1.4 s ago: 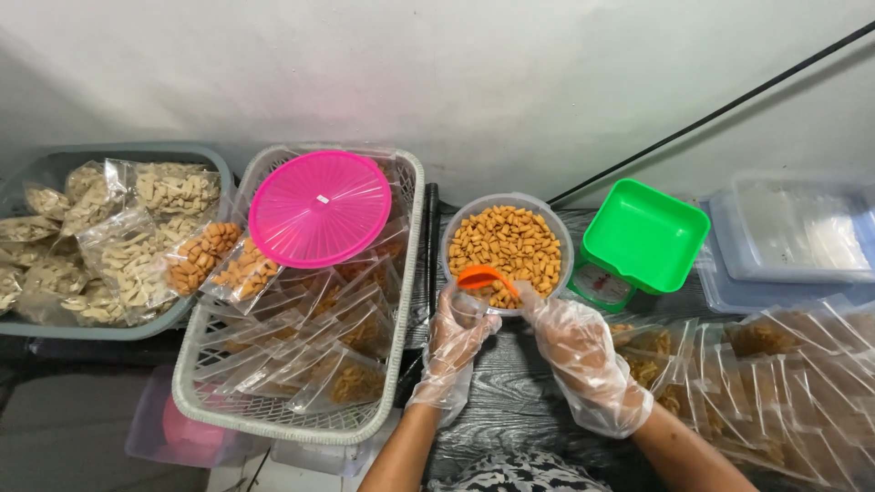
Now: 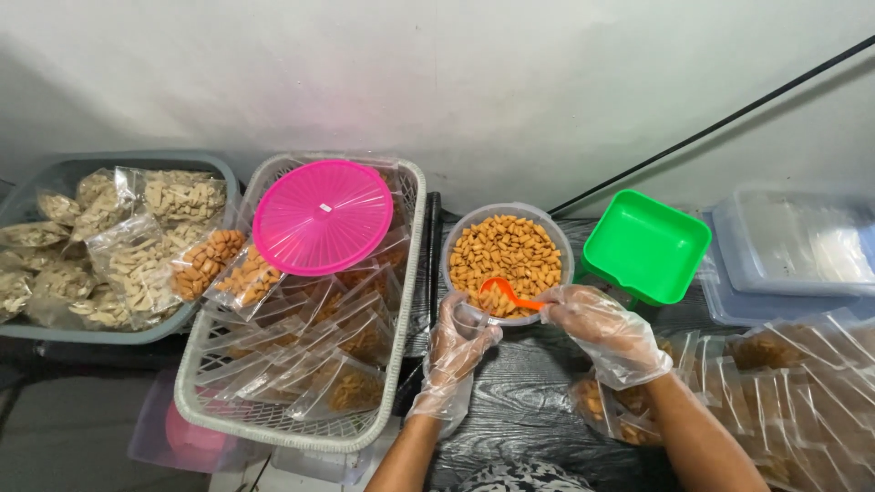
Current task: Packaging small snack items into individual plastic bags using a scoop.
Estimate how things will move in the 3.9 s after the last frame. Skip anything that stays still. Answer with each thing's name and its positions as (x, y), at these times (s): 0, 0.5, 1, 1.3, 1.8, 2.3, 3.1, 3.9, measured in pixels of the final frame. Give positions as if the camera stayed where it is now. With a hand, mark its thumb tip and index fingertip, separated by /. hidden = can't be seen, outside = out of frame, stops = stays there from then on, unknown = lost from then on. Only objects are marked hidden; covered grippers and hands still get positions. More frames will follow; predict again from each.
orange plastic scoop: (505, 288) (477, 288) (501, 253) (492, 259) (512, 296) (502, 285) (500, 250) (506, 291)
right hand: (544, 299)/(540, 299) (531, 325)/(523, 290) (531, 285)/(538, 283) (529, 289)/(535, 289) (549, 321)/(547, 316) (543, 305)/(526, 300) (544, 311)/(526, 289) (541, 312)/(544, 311)

